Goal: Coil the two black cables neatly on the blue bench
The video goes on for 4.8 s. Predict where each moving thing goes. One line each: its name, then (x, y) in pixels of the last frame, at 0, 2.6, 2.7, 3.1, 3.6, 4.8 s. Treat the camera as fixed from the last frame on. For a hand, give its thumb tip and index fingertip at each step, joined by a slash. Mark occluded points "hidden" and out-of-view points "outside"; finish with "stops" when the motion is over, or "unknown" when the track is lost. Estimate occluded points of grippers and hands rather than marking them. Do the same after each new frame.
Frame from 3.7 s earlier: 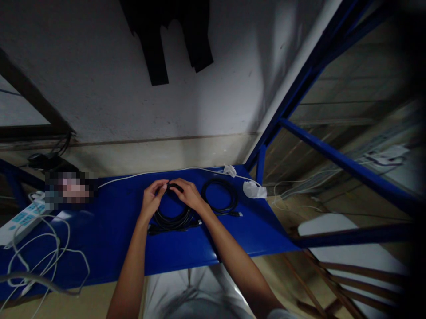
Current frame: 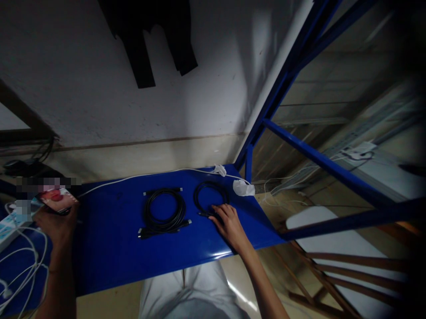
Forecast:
coiled black cable: (212, 199) (213, 203) (212, 203) (211, 198) (198, 185) (168, 211)
right hand: (212, 217)/(210, 207) (202, 219)/(205, 219) (202, 219)/(205, 219) (204, 222)/(205, 220) (203, 203)/(201, 205) (164, 235)/(167, 232)

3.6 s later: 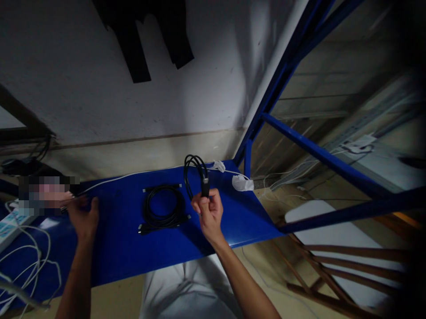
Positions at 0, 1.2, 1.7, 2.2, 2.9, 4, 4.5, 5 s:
coiled black cable: (196, 180) (168, 206) (166, 207) (165, 210) (165, 208) stops
right hand: (202, 198)/(200, 200) (164, 230)/(167, 227) (166, 232)/(163, 222) (167, 233)/(164, 225) (168, 231)/(164, 226) (167, 232)/(165, 229) (167, 232)/(164, 227) (169, 228)/(166, 226)

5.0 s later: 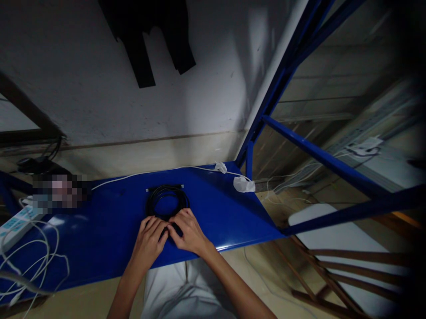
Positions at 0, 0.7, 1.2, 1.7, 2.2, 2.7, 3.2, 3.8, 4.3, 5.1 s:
left hand: (166, 228)/(170, 227) (166, 229)/(169, 220) (165, 230)/(168, 220) (160, 229)/(165, 220) (160, 222)/(162, 195) (158, 200)/(158, 179) (158, 189)/(160, 185) (157, 186)/(161, 184) (146, 183)/(151, 181) (127, 186)/(128, 183)
right hand: (170, 227)/(168, 224) (170, 226)/(167, 227) (165, 233)/(164, 226) (169, 232)/(159, 225) (176, 228)/(163, 221) (175, 230)/(161, 224) (166, 232)/(160, 224) (169, 189)/(169, 184) (167, 186)/(164, 184) (172, 187)/(170, 183)

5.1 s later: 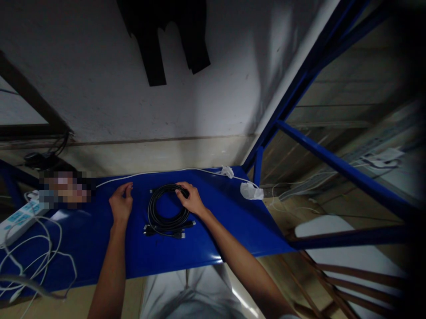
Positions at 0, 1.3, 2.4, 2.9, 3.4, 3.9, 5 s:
left hand: (131, 187)/(132, 183) (172, 184)/(177, 182) (169, 183)/(171, 181) (167, 183)/(169, 182) stops
right hand: (177, 191)/(174, 186) (170, 190)/(172, 186) (172, 187)/(172, 185) (169, 189)/(172, 186) (169, 189)/(173, 187) (168, 190)/(172, 187) (168, 193)/(170, 186)

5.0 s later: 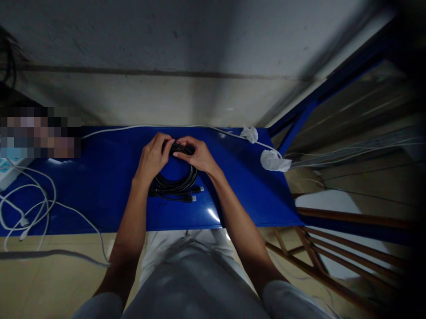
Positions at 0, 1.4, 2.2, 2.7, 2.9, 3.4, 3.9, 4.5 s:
right hand: (174, 153)/(177, 146) (183, 152)/(176, 147) (178, 152)/(176, 150) (176, 151)/(176, 150) (175, 150)/(175, 149) (175, 145)/(176, 147) (180, 141)/(176, 140) (183, 142)/(180, 143)

